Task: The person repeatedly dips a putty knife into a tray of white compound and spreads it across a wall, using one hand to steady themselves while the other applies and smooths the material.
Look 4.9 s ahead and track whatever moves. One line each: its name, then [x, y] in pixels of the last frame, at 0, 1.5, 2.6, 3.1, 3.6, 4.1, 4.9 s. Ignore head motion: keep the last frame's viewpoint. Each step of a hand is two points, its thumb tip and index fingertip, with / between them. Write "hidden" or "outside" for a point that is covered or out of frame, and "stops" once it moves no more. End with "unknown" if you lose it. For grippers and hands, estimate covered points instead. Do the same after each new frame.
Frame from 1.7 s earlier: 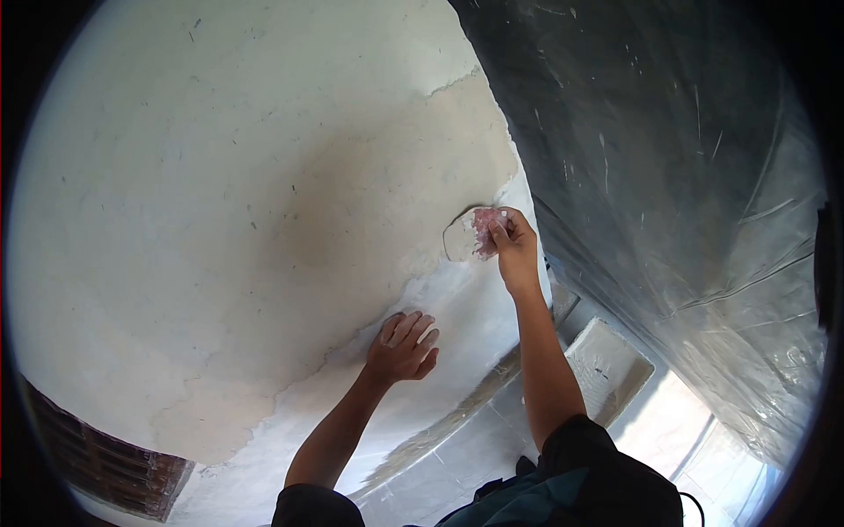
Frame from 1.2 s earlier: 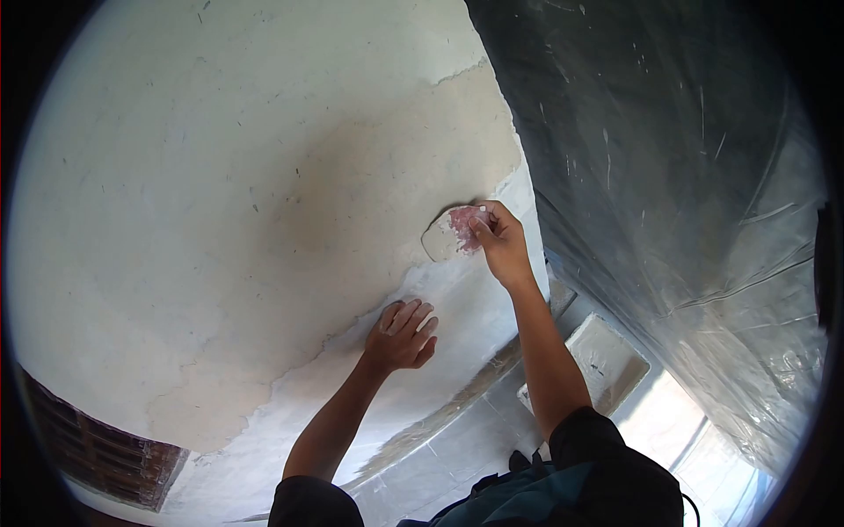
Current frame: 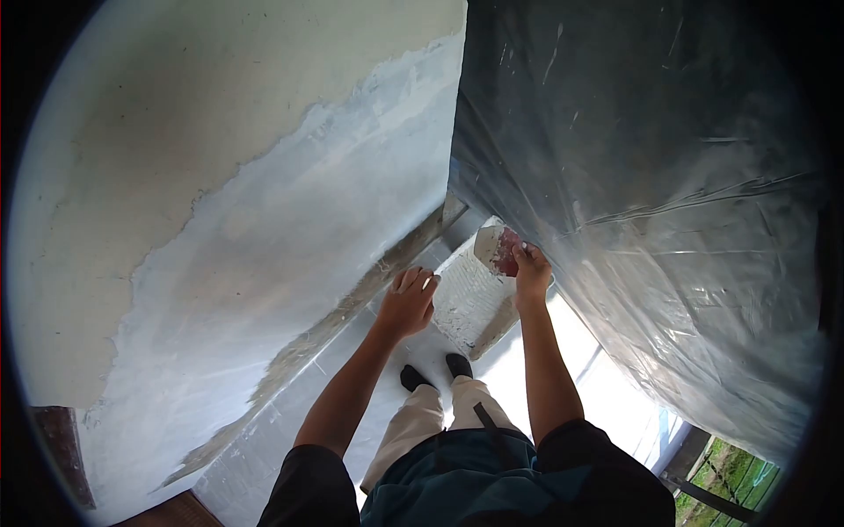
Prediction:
red putty knife coated in compound: [498, 250] [510, 266] [496, 299] [450, 245] [302, 267] [217, 307] [173, 293]
left hand: [427, 300]/[435, 281] [472, 318]/[471, 298] [447, 320]/[440, 296] [377, 304]/[357, 278] [257, 347]/[234, 323] [205, 364]/[182, 340] [173, 354]/[167, 341]
right hand: [515, 246]/[514, 243] [517, 260]/[517, 256] [508, 290]/[505, 288] [465, 251]/[455, 239] [319, 279]/[309, 259] [234, 331]/[228, 313] [198, 327]/[172, 305]

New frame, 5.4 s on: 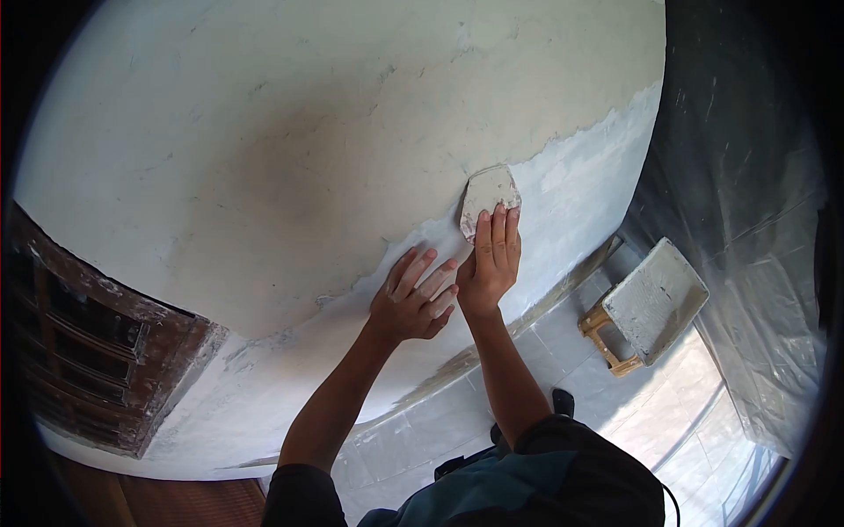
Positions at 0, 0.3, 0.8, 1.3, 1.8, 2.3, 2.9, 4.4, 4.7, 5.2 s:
red putty knife coated in compound: [489, 204] [484, 206] [512, 250] [520, 175] [516, 164] [548, 152] [530, 158] [543, 159] [492, 130] [488, 159]
left hand: [453, 303]/[451, 287] [452, 308]/[454, 291] [451, 299]/[455, 285] [476, 278]/[486, 265] [480, 274]/[487, 261] [480, 273]/[488, 258] [480, 273]/[489, 258] [465, 278]/[470, 263] [469, 274]/[472, 260] [471, 270]/[474, 256]
right hand: [486, 241]/[483, 210] [476, 241]/[476, 211] [530, 278]/[522, 252] [542, 168]/[538, 151] [537, 153]/[531, 139] [564, 145]/[561, 130] [550, 145]/[546, 132] [567, 139]/[560, 123] [509, 111]/[488, 92] [504, 133]/[477, 121]

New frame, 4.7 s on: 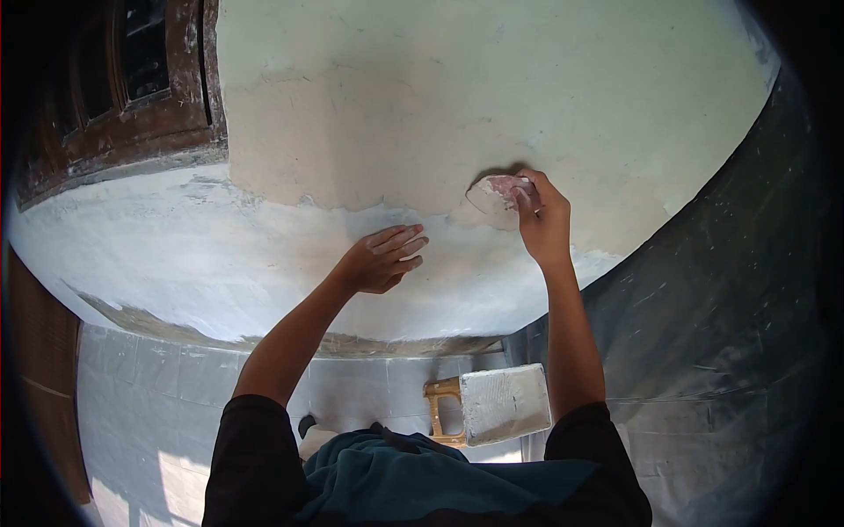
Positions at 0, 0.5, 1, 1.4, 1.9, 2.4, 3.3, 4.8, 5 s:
red putty knife coated in compound: [501, 195] [486, 207] [501, 204] [487, 204] [522, 209] [502, 233] [536, 259] [531, 399] [528, 399]
left hand: [404, 268]/[415, 260] [406, 267]/[417, 259] [406, 267]/[415, 258] [406, 270]/[416, 262] [404, 271]/[415, 264] [405, 277]/[417, 269] [450, 306]/[468, 301] [498, 403]/[505, 392] [494, 405]/[504, 394]
right hand: [519, 194]/[519, 175] [506, 202]/[499, 184] [519, 202]/[519, 182] [507, 200]/[505, 189] [539, 207]/[540, 195] [517, 237]/[520, 227] [550, 268]/[552, 259] [534, 401]/[535, 396] [532, 400]/[533, 395]

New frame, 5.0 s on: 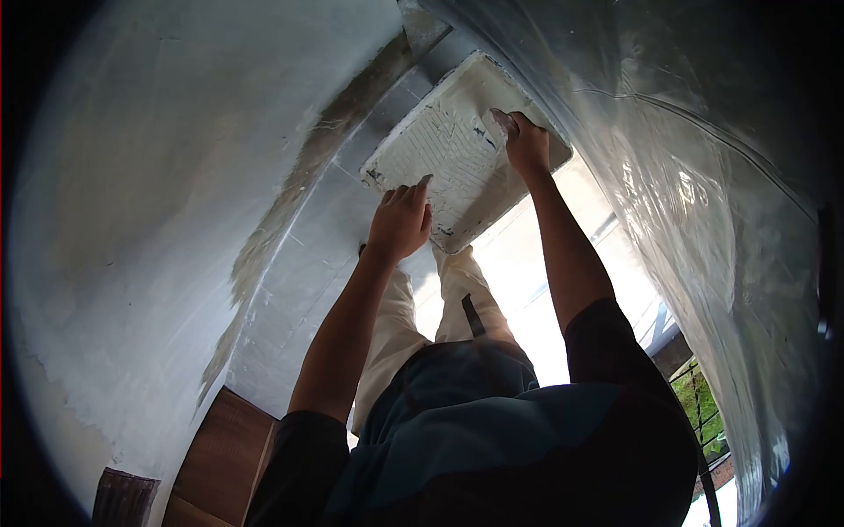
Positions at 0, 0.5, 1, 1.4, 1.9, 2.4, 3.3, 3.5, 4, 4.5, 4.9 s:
red putty knife coated in compound: [501, 126] [492, 117] [499, 135] [486, 168] [391, 197] [112, 313] [56, 337] [54, 329] [62, 329] [80, 397] hidden
left hand: [425, 208]/[428, 176] [426, 217]/[428, 186] [424, 229]/[423, 200] [398, 243]/[397, 215] [299, 263]/[286, 236] [146, 343]/[122, 338] [122, 376]/[109, 374] [124, 375]/[110, 373] [127, 376]/[112, 374] [123, 375]/[109, 375] [117, 342]/[101, 338]
right hand: [509, 125]/[506, 115] [493, 108]/[498, 110] [509, 124]/[509, 121] [494, 161]/[497, 158] [415, 193]/[408, 180] [139, 333]/[119, 300] [88, 339]/[57, 354] [80, 334]/[54, 344] [83, 339]/[59, 340] [97, 401]/[86, 406] unknown

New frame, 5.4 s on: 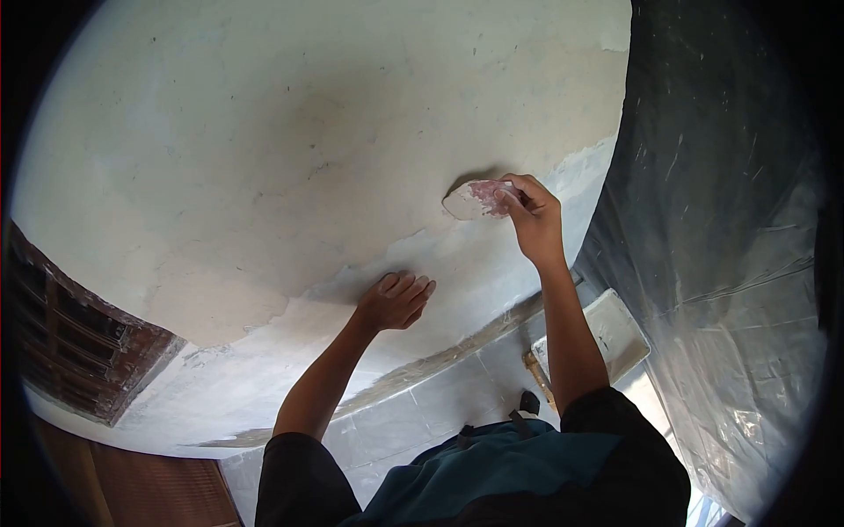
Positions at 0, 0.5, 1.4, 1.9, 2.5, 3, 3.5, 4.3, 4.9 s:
red putty knife coated in compound: [479, 199] [488, 210] [492, 200] [476, 210] [479, 215] [497, 218] [504, 215] [490, 214] [528, 233]
left hand: [420, 300]/[431, 283] [421, 300]/[430, 283] [421, 302]/[431, 284] [423, 301]/[430, 283] [422, 302]/[432, 283] [423, 304]/[432, 284] [422, 305]/[430, 285] [424, 308]/[430, 287] [467, 307]/[474, 290]
right hand: [494, 198]/[493, 185] [509, 205]/[508, 195] [510, 194]/[510, 183] [498, 201]/[495, 191] [501, 208]/[499, 197] [518, 210]/[515, 200] [523, 210]/[524, 199] [509, 209]/[507, 199] [549, 233]/[550, 223]

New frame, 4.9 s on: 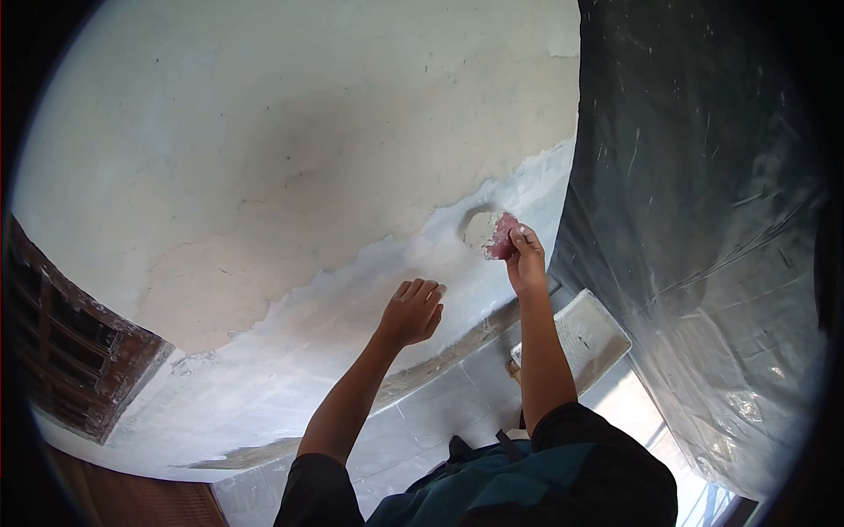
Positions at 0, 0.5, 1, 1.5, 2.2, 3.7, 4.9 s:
red putty knife coated in compound: [492, 235] [554, 290] [600, 328] [602, 334] [599, 345] [553, 315] [455, 241]
left hand: [437, 307]/[442, 291] [514, 330]/[517, 319] [543, 353]/[546, 340] [552, 366]/[553, 354] [551, 374]/[553, 358] [509, 342]/[508, 320] [396, 295]/[414, 276]
right hand: [512, 233]/[512, 224] [565, 287]/[567, 282] [608, 327]/[610, 323] [609, 331]/[609, 328] [605, 344]/[604, 341] [564, 312]/[560, 305] [462, 260]/[461, 243]

